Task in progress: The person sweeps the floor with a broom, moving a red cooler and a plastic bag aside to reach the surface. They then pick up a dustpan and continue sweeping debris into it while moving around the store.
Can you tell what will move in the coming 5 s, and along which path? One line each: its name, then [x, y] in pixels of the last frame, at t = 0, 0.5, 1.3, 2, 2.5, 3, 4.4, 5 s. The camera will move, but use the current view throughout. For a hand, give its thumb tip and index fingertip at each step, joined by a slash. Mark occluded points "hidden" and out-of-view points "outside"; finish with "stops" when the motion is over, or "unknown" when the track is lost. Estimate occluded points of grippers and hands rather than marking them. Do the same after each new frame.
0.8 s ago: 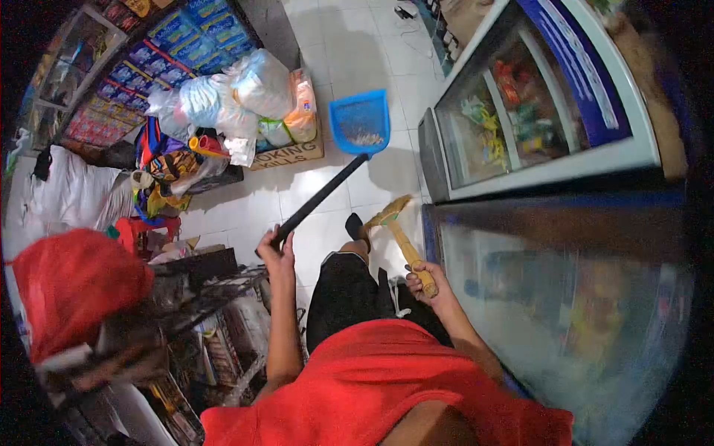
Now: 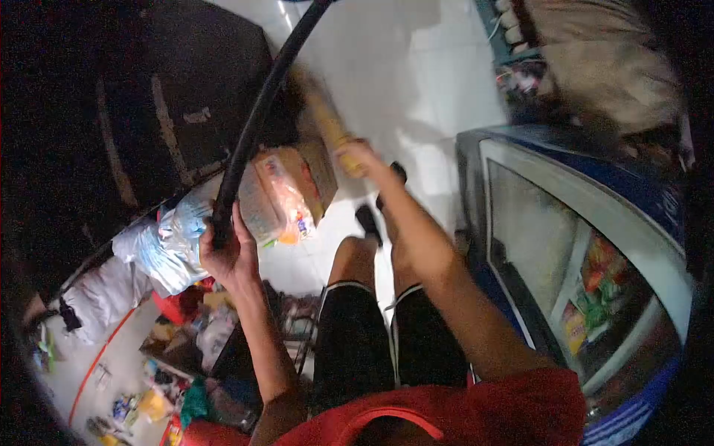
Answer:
blue dustpan with long black handle: [292, 47] outside outside outside [369, 10] [433, 154] [399, 281] [388, 283]
straw broom with yellow handle: [321, 111] [340, 85] [413, 89] [421, 166] [433, 146] [416, 302] [409, 371] [426, 348]
left hand: [209, 229]/[206, 217] [186, 114]/[190, 102] [178, 96]/[185, 90] [186, 101]/[199, 90] [199, 197]/[210, 174] [236, 269]/[242, 258] [310, 309]/[310, 303] [323, 281]/[328, 273]
right hand: [344, 157]/[343, 156] [359, 173]/[369, 158] [420, 141]/[418, 146] [426, 229]/[421, 226] [432, 185]/[425, 177] [390, 336]/[389, 328] [404, 375]/[401, 374] [372, 375]/[384, 375]

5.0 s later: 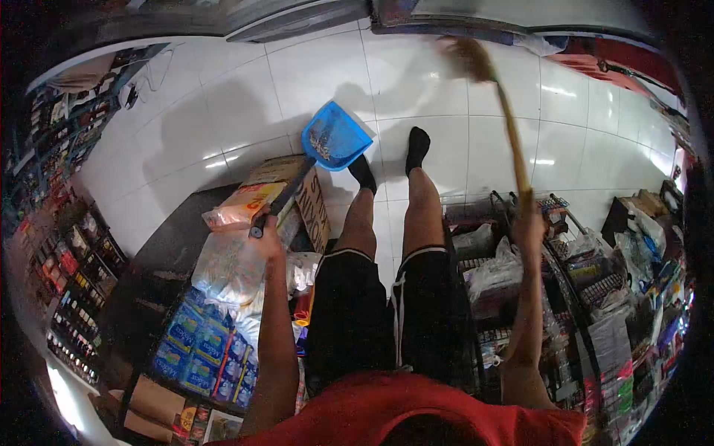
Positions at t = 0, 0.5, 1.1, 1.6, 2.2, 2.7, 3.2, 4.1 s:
blue dustpan with long black handle: [335, 137] [306, 146] [293, 149] [292, 148] [294, 147] [269, 150] [264, 149] [278, 171]
straw broom with yellow handle: [502, 98] [434, 101] [517, 159] [420, 152] [352, 159] [376, 146] [331, 179] [316, 38]
left hand: [269, 219]/[265, 211] [259, 202]/[256, 197] [247, 191]/[243, 186] [248, 185]/[245, 181] [243, 183]/[240, 178] [217, 186]/[214, 181] [209, 198]/[206, 192] [173, 265]/[163, 258]
right hand: [517, 210]/[528, 189] [442, 155]/[446, 146] [503, 198]/[504, 193] [447, 259]/[458, 235] [392, 249]/[399, 226] [387, 202]/[391, 196] [360, 288]/[375, 258] [355, 188]/[350, 187]

